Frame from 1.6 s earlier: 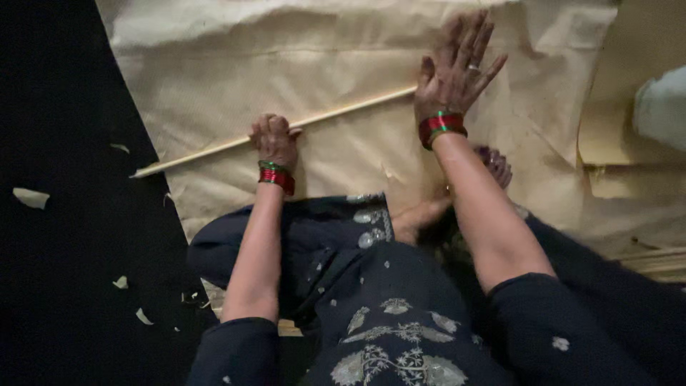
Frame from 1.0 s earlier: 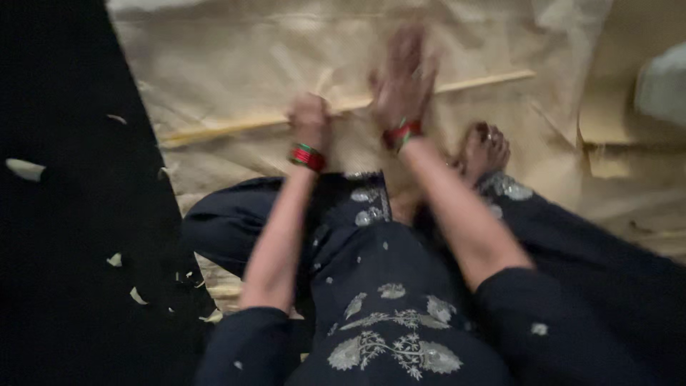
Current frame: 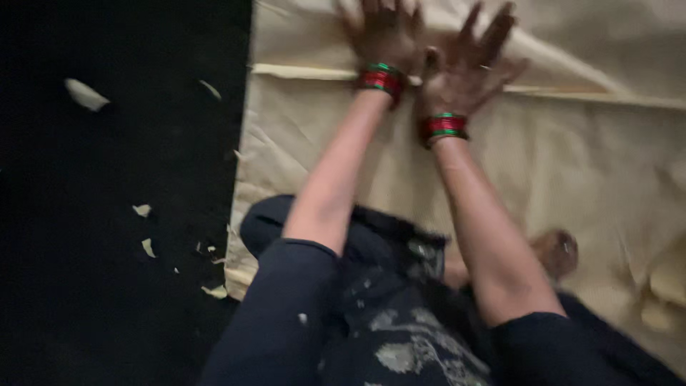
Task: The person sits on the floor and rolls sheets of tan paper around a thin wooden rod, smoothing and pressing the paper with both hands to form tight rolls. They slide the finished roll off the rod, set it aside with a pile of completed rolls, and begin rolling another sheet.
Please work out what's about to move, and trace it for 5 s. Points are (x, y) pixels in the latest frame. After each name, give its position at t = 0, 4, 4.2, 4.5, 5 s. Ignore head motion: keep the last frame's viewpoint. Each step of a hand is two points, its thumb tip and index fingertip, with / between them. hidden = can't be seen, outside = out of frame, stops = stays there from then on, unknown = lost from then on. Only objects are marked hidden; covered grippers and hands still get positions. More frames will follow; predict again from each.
tan paper rolled around a thin rod: (482, 86) hidden (478, 136) (446, 137) (446, 106)

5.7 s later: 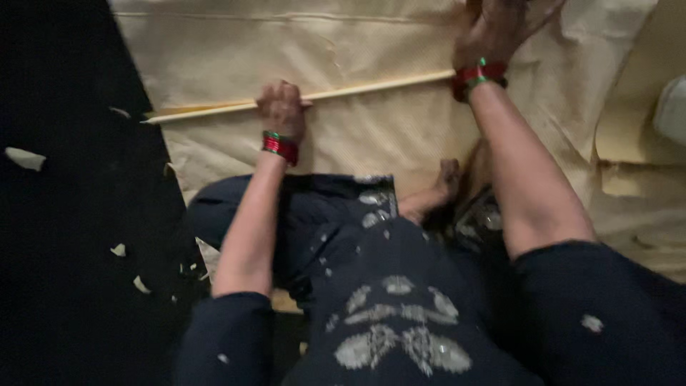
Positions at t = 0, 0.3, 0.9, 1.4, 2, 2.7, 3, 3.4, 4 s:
tan paper rolled around a thin rod: (348, 91) (373, 115) (378, 102) (392, 77) (389, 74) (382, 73) (378, 69) (371, 89) (366, 113)
left hand: (314, 99)/(298, 90) (345, 123)/(336, 110) (364, 104)/(362, 93) (356, 83)/(361, 67) (356, 65)/(359, 71) (358, 98)/(358, 76) (358, 78)/(358, 69) (358, 98)/(359, 88) (361, 113)/(358, 116)

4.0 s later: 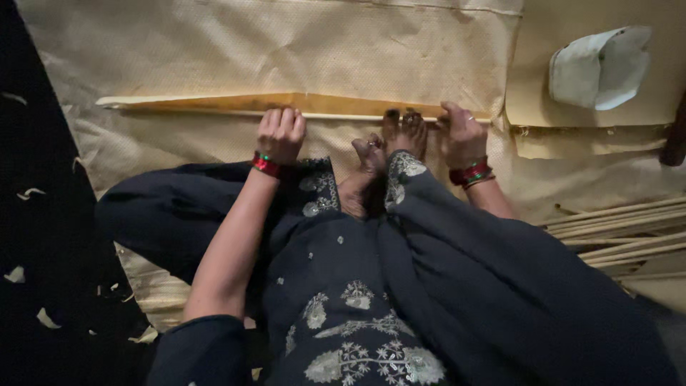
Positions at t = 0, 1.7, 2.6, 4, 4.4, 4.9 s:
tan paper rolled around a thin rod: (302, 112) (312, 98) (301, 96) (299, 89) (303, 90) (295, 93)
left hand: (298, 112)/(295, 115) (259, 98)/(172, 74) (262, 88)/(193, 56) (249, 82)/(213, 61) (256, 85)/(197, 61) (246, 87)/(194, 71)

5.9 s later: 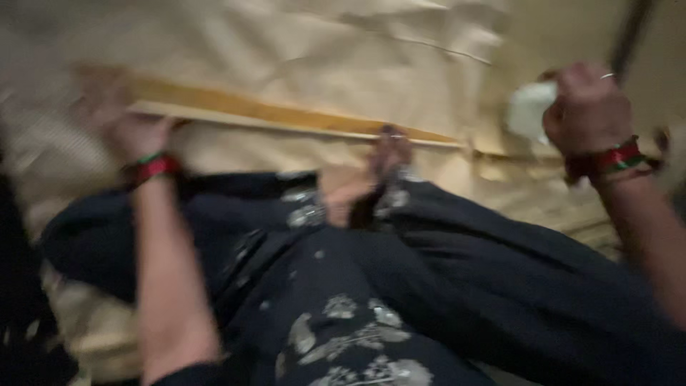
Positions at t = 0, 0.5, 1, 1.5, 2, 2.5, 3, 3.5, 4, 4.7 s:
tan paper rolled around a thin rod: (268, 118) (257, 137) (279, 126) (269, 113) (283, 114) (282, 115) (281, 122) (276, 124) (269, 127) (263, 127)
left hand: (182, 111)/(117, 75) (158, 127)/(80, 95) (179, 119)/(107, 89) (194, 101)/(125, 69) (202, 100)/(168, 96) (189, 98)/(162, 98) (303, 143)/(316, 121) (280, 142)/(308, 126) (265, 149)/(297, 128) (262, 149)/(293, 128)
right hand: (550, 108)/(546, 95) (489, 130)/(506, 101) (498, 122)/(510, 98) (309, 90)/(287, 99) (366, 112)/(342, 108) (390, 119)/(365, 115) (386, 120)/(363, 120) (402, 124)/(378, 126) (431, 134)/(408, 135) (453, 146)/(429, 140)

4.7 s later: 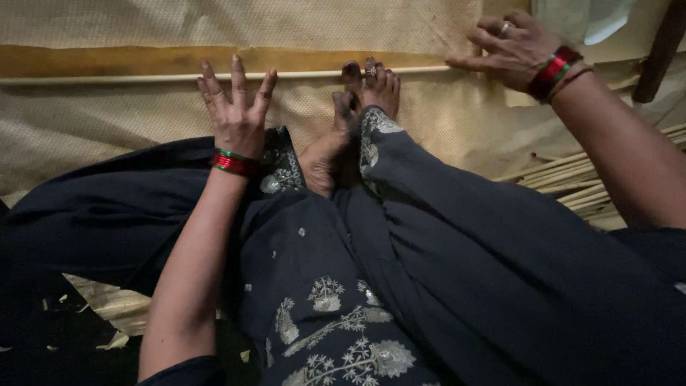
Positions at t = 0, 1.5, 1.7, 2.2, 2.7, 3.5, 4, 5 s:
tan paper rolled around a thin rod: (241, 71) (243, 68) (241, 69) (242, 68) (234, 65) (256, 69) (256, 85) outside
left hand: (246, 98)/(275, 67) (263, 94)/(279, 66) (256, 93)/(281, 63) (262, 91)/(282, 62) (266, 93)/(286, 61) (272, 93)/(284, 64) (193, 62)/(134, 34) outside
right hand: (485, 62)/(453, 59) (464, 65)/(451, 57) (438, 53)/(410, 51) (411, 49)/(386, 47) (375, 43)/(344, 40) (389, 68)/(421, 22) (376, 72)/(409, 28) outside

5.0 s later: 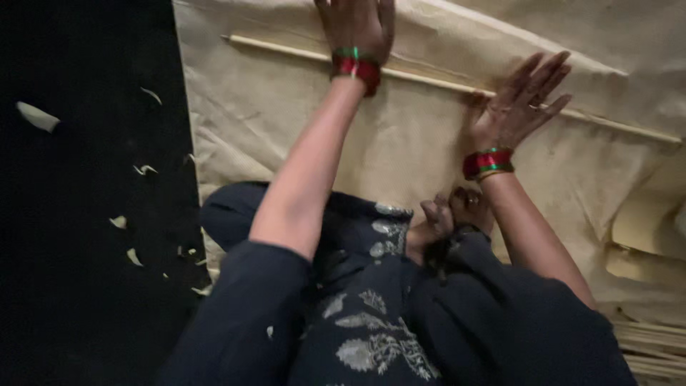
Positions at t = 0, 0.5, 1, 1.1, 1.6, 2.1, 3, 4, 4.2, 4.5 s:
tan paper rolled around a thin rod: (445, 86) (469, 33) outside (410, 81) (413, 143) (427, 95) (416, 78) (410, 106) (410, 110) (412, 139)
right hand: (478, 85)/(541, 55) (512, 1)/outside unknown

